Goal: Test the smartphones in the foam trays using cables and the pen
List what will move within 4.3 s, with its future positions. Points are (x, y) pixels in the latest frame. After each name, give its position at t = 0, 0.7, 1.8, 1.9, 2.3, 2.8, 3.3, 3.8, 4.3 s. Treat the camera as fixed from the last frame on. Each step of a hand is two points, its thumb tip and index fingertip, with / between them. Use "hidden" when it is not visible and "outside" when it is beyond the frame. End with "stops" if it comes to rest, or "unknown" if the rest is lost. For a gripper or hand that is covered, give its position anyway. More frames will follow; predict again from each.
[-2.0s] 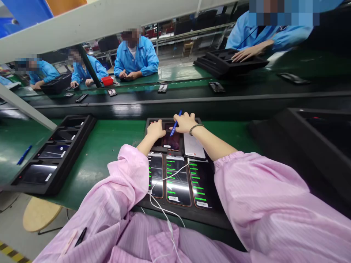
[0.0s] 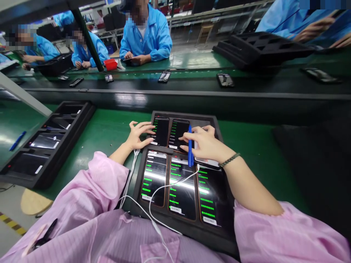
blue pen: (190, 145) (192, 145) (241, 152) (241, 154) (285, 184) (266, 170) (268, 173) (252, 176) (243, 175)
left hand: (152, 139)/(155, 128) (152, 138)/(155, 127) (152, 137)/(154, 127) (152, 138)/(154, 126) (151, 137)/(153, 126) (152, 137)/(155, 127) (152, 137)/(155, 127) (152, 136)/(154, 127) (170, 147)/(170, 142)
right hand: (181, 147)/(183, 145) (183, 145)/(184, 143) (228, 146)/(232, 149) (227, 149)/(231, 151) (257, 160)/(234, 157) (218, 155)/(229, 169) (223, 157)/(233, 172) (223, 149)/(216, 153) (221, 147)/(208, 145)

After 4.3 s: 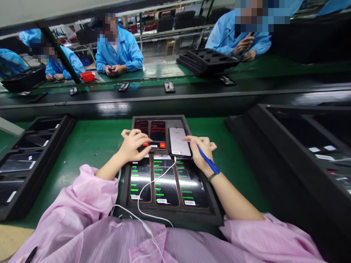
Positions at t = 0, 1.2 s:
blue pen: (207, 159) (194, 166)
left hand: (150, 146)/(150, 143) (178, 160)/(172, 161)
right hand: (189, 140)/(181, 140) (177, 154)/(172, 148)

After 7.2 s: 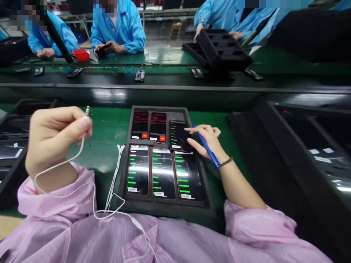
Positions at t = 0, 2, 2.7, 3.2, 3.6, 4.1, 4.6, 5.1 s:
blue pen: (207, 147) hidden (193, 127) (193, 126) (193, 126) (193, 126) (194, 127) (195, 128)
white earphone cable: (88, 184) (102, 216) (137, 232) (142, 227) (147, 231) (146, 233) (150, 233) (154, 230)
bundle of white charging cables: (115, 175) (106, 189) (155, 197) (155, 190) (157, 186) (179, 151) (184, 156) (181, 154)
left hand: (89, 117)/(87, 132) (113, 156)/(113, 152) (181, 159)/(178, 160) (178, 155)/(178, 154) (177, 154)/(177, 151) (177, 158)/(177, 154) (182, 161)/(181, 166) (186, 162)/(184, 166)

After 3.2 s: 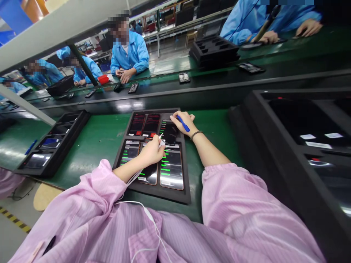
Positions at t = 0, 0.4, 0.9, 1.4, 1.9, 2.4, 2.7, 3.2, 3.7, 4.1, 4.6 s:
white earphone cable: (123, 197) (127, 201) (125, 201) (128, 202) (130, 200) (132, 198) (132, 198) (133, 199) (128, 198) (122, 197) (121, 193)
bundle of white charging cables: (138, 172) (141, 170) (162, 143) (169, 147) (166, 146) (166, 146) (165, 146) (165, 145) (144, 166) (141, 165) (141, 165)
left hand: (163, 147)/(160, 145) (162, 146)/(161, 143) (162, 149)/(160, 145) (165, 152)/(166, 157) (167, 151)/(167, 156) (167, 152)/(167, 156) (168, 152)/(168, 157) (166, 150)/(167, 153) (160, 144)/(156, 144) (149, 132)/(144, 138) (132, 128)/(132, 132)

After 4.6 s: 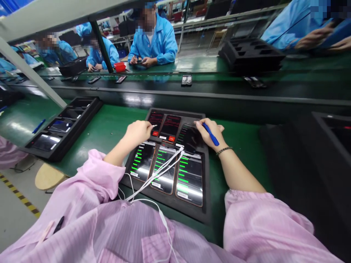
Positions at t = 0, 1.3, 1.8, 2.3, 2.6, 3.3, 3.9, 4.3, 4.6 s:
blue pen: (211, 134) (187, 109) (176, 121) (174, 124) (175, 123) (176, 125) (230, 133) (215, 148) (207, 157)
white earphone cable: (131, 196) (122, 187) (124, 189) (124, 189) (125, 188) (130, 176) (120, 168) (114, 168) (110, 167)
left hand: (151, 127)/(149, 131) (145, 144)/(144, 148) (154, 145)/(151, 148) (154, 144)/(150, 148) (154, 143)/(150, 148) (154, 140)/(153, 141) (147, 222)/(145, 225) (151, 247)/(156, 253) outside/(135, 255)
right hand: (196, 123)/(196, 127) (176, 106)/(181, 107) (170, 118)/(177, 117) (172, 119)/(175, 119) (172, 119)/(175, 119) (175, 120)/(175, 121) (215, 116)/(221, 127) (205, 129)/(208, 138) (192, 138)/(194, 144)

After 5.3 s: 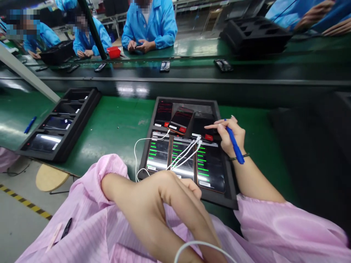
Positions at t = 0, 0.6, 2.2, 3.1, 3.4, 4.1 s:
blue pen: (235, 145) (234, 144) hidden (210, 127) (205, 130) (204, 129)
white earphone cable: (137, 172) (137, 172) (141, 172) (142, 177) stops

